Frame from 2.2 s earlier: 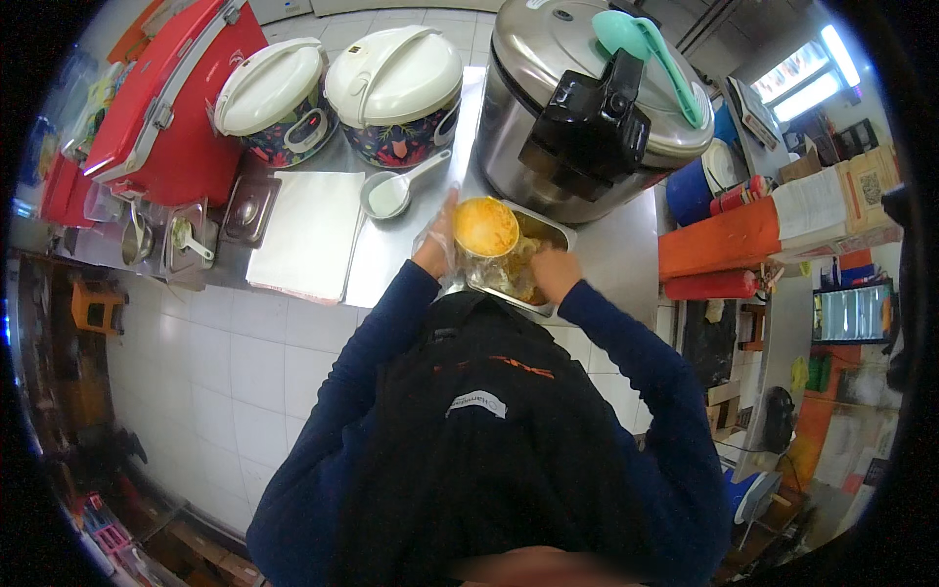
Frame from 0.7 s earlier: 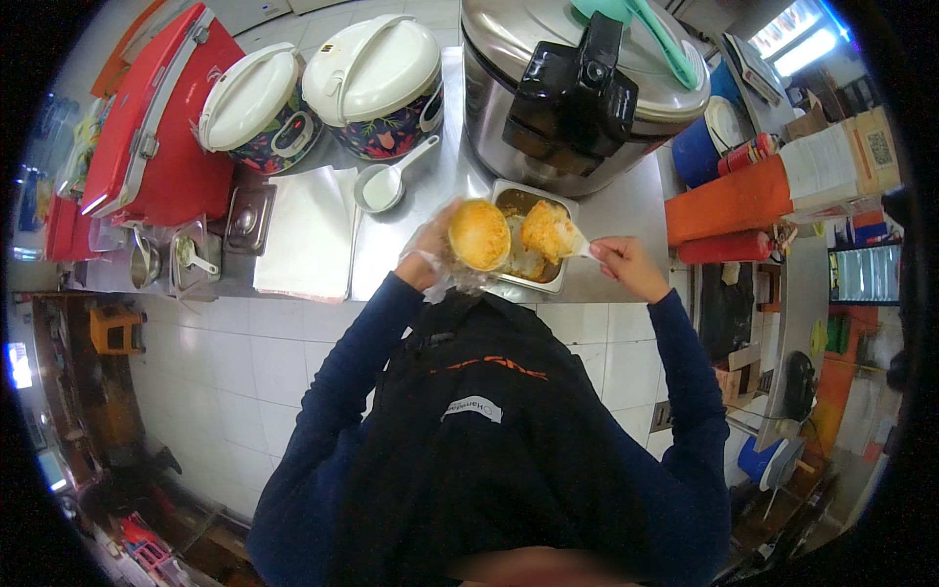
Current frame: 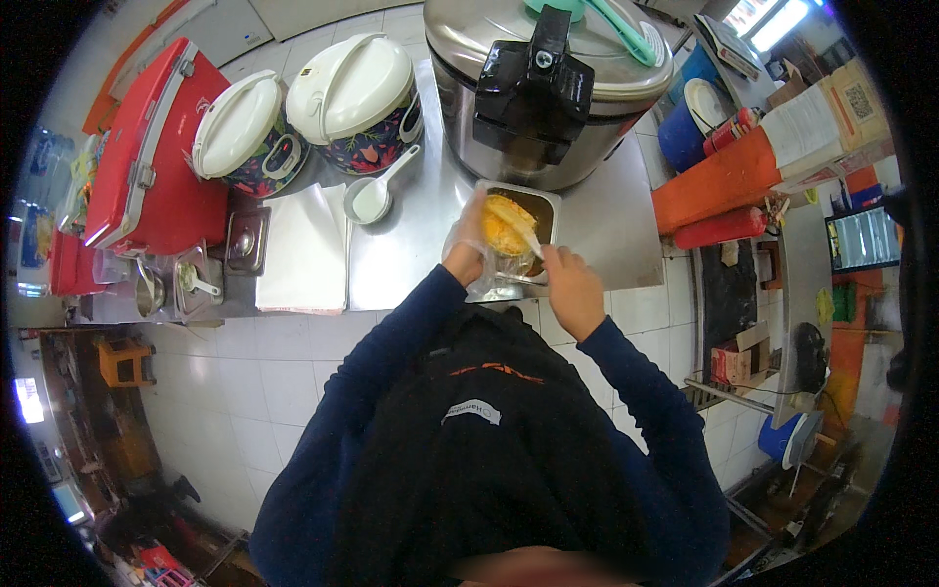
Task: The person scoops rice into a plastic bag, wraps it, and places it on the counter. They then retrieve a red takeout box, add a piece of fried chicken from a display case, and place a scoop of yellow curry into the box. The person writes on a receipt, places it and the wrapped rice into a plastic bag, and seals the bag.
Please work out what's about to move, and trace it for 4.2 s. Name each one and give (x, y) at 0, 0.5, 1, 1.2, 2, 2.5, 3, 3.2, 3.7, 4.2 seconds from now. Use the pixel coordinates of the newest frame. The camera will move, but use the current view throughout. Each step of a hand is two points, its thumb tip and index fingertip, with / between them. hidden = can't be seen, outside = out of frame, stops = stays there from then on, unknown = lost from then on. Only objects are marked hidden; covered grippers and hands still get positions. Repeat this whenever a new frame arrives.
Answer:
small plastic rice mold bowl: (503, 229) (497, 237) (491, 233) (489, 231) (365, 283) (308, 242) (307, 245) (289, 204) (529, 218) (490, 236)
white rice paddle: (518, 225) (499, 245) (518, 219) (509, 229) (493, 260) stops
orange rice portion: (505, 226) (502, 233) (490, 231) (485, 231) (370, 277) (337, 263) (310, 251) (301, 247) stops
left hand: (481, 191)/(504, 199) (461, 214)/(471, 211) (460, 213)/(472, 204) (441, 216)/(471, 203) (328, 291)/(373, 247) (327, 257)/(313, 221) (292, 241)/(294, 230) (276, 210)/(274, 210) (505, 226)/(501, 200) (365, 214)/(364, 207)
right hand: (549, 270)/(548, 252) (509, 271)/(521, 278) (540, 236)/(540, 249) (526, 252)/(534, 262) (545, 237)/(559, 230) (538, 219)/(557, 221) (572, 257)/(591, 258) (595, 253)/(610, 256) (577, 259)/(579, 260) (508, 211)/(497, 213)

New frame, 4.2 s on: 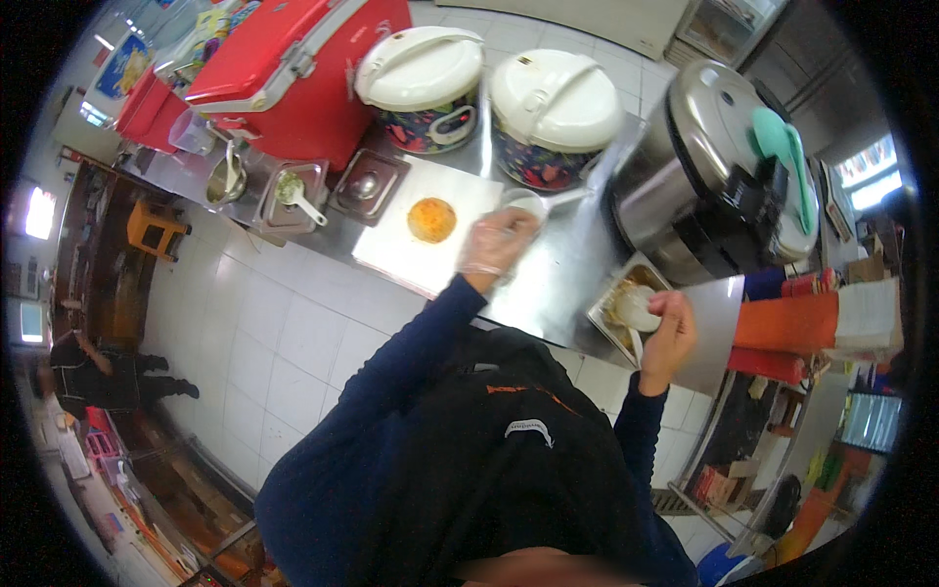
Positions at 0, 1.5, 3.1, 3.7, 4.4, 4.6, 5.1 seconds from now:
orange rice portion: (431, 220) (431, 220) (441, 231) (440, 228) (429, 221) (436, 226) (451, 219)
white wrapping paper sheet: (428, 229) (427, 221) (441, 228) (440, 224) (437, 217) (438, 220) (450, 216)
left hand: (530, 229)/(528, 221) (371, 193)/(368, 188) (424, 262)/(434, 236) (430, 234)/(430, 228) (413, 217)/(421, 209) (419, 239)/(434, 220) (443, 186)/(442, 188)
right hand: (671, 298)/(659, 294) (468, 221)/(467, 218) (476, 251)/(505, 242) (441, 254)/(452, 221) (439, 249)/(435, 224) (447, 249)/(448, 222) (478, 229)/(481, 203)

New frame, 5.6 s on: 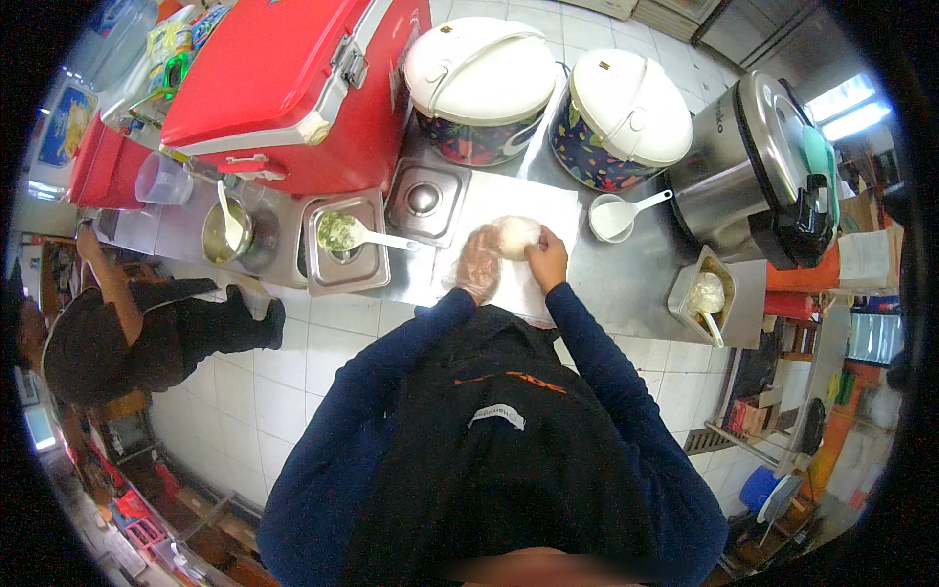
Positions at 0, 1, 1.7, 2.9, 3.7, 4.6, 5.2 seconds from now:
orange rice portion: (515, 236) (560, 267) (645, 320) (723, 377) (599, 345) (204, 438) (224, 568)
white wrapping paper sheet: (515, 236) (560, 267) (645, 320) (723, 377) (599, 345) (204, 438) (224, 568)
steel pan lid: (425, 200) (425, 200) (438, 179) (705, 297) (705, 297) hidden hidden
left hand: (494, 252)/(494, 228) (454, 217)/(452, 219) (447, 204)/(442, 204) (626, 193)/(621, 187) (488, 342)/(478, 323) (346, 530)/(351, 529) (360, 541)/(364, 540)
right hand: (529, 243)/(539, 228) (564, 247)/(553, 243) (649, 307)/(638, 298) (722, 390)/(715, 364) (611, 312)/(573, 330) (195, 428)/(202, 424) (226, 566)/(227, 560)

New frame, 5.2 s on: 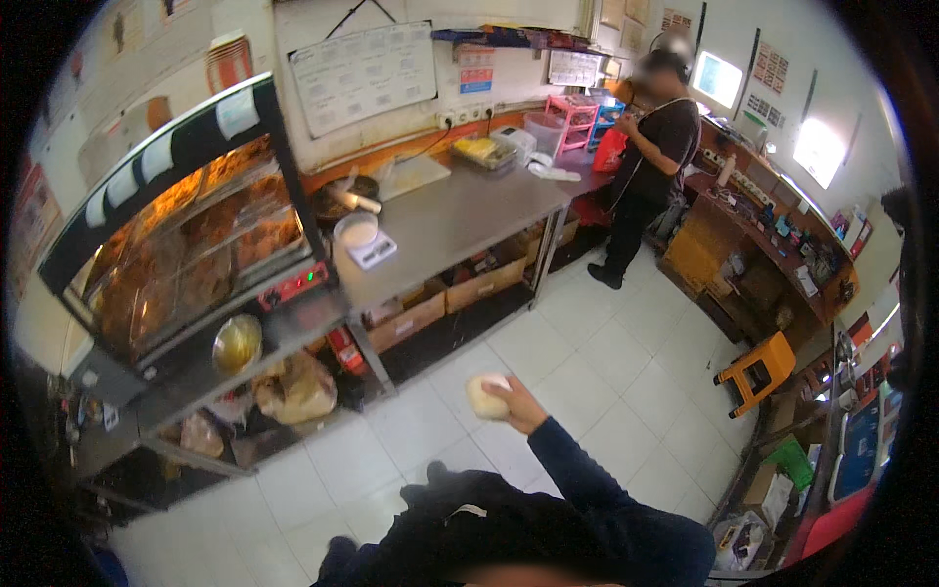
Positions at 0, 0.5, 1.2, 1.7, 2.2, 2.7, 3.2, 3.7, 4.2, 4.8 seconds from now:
orange rice portion: (489, 396) (562, 297) (492, 204) (492, 206) (492, 206) (492, 206) (492, 206) (492, 206) (492, 206) (487, 217)
white wrapping paper sheet: (489, 396) (562, 297) (492, 204) (492, 206) (492, 206) (492, 206) (492, 206) (492, 206) (492, 206) (487, 217)
clear plastic container: hidden hidden hidden hidden hidden hidden hidden (584, 11) (537, 133) (430, 183)
left hand: (371, 518)/(368, 521) (474, 271)/(474, 269) (493, 212)/(488, 211) (529, 182)/(526, 178) (554, 189)/(545, 189) (553, 199)/(544, 195) (553, 196)/(544, 195) (551, 201)/(540, 198) (567, 123)/(526, 113) (461, 169)/(432, 172)
right hand: (486, 384)/(487, 377) (560, 295)/(566, 304) (487, 214)/(487, 207) (604, 28)/(603, 26) (561, 36)/(557, 35) (563, 36)/(561, 37) (561, 27)/(560, 27) (573, 14)/(588, 8) (552, 126)/(537, 113) (482, 223)/(476, 209)

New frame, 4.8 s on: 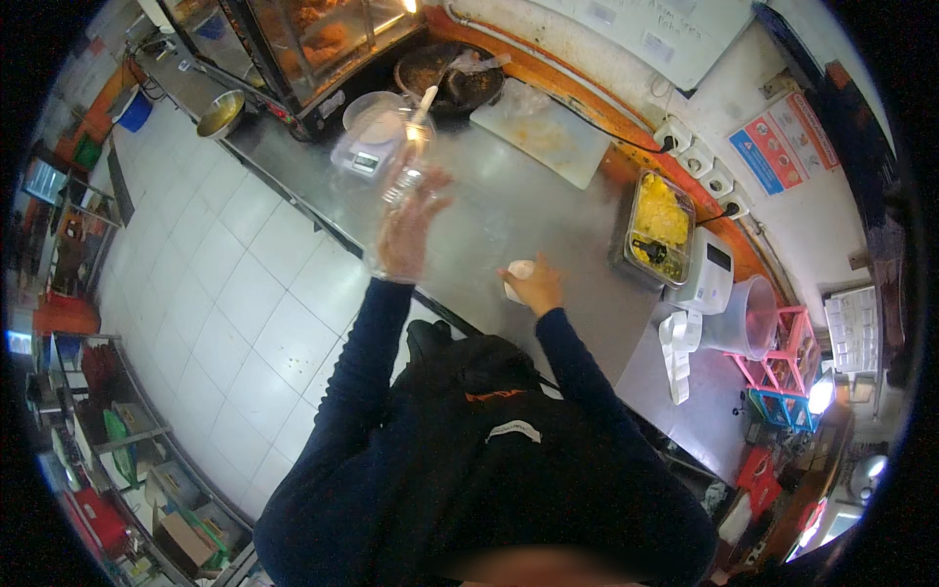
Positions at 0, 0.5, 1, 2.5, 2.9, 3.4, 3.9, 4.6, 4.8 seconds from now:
orange rice portion: (519, 280) (517, 252) (538, 281) (631, 318) (649, 293) (632, 294) (624, 296) stops
white wrapping paper sheet: (519, 280) (517, 252) (538, 281) (631, 318) (649, 293) (632, 294) (624, 296) stops
clear plastic container: (393, 164) (433, 206) (536, 276) (628, 310) (646, 287) (632, 295) (623, 297) stops
left hand: (401, 202)/(410, 154) (423, 224)/(429, 199) (463, 223)/(512, 198) (638, 314)/(636, 274) (606, 299)/(596, 294) (597, 304)/(594, 307) (555, 296)/(555, 282) (381, 214)/(386, 208) (390, 213)/(392, 209)
right hand: (506, 276)/(541, 257) (510, 269)/(519, 228) (564, 267)/(603, 223) (639, 346)/(628, 346) (652, 326)/(647, 326) (636, 335)/(633, 333) (618, 323)/(622, 324) unknown

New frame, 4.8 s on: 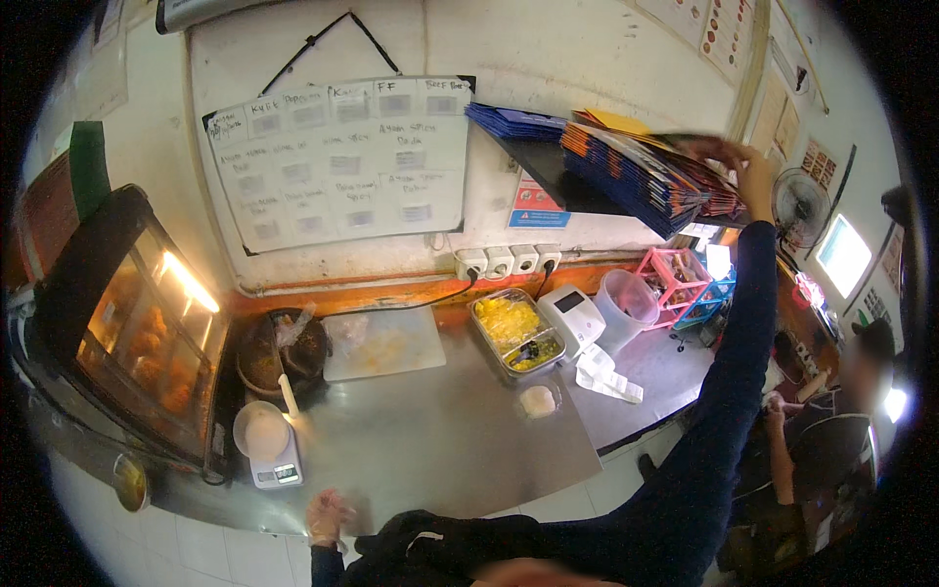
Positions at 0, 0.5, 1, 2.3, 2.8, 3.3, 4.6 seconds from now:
red takeout box: (690, 144) (353, 416) (264, 448) (395, 441) (364, 461) (364, 461) hidden
left hand: (339, 498)/(335, 492) (392, 448)/(281, 387) (252, 455)/(276, 447) (352, 490)/(357, 477) (184, 543)/(181, 540) (107, 533)/(110, 535) unknown
right hand: (733, 154)/(733, 139) (421, 433)/(418, 420) (261, 479)/(269, 466) (441, 431)/(431, 424) (273, 397)/(282, 386) (90, 384)/(79, 367) (97, 392)/(101, 381)

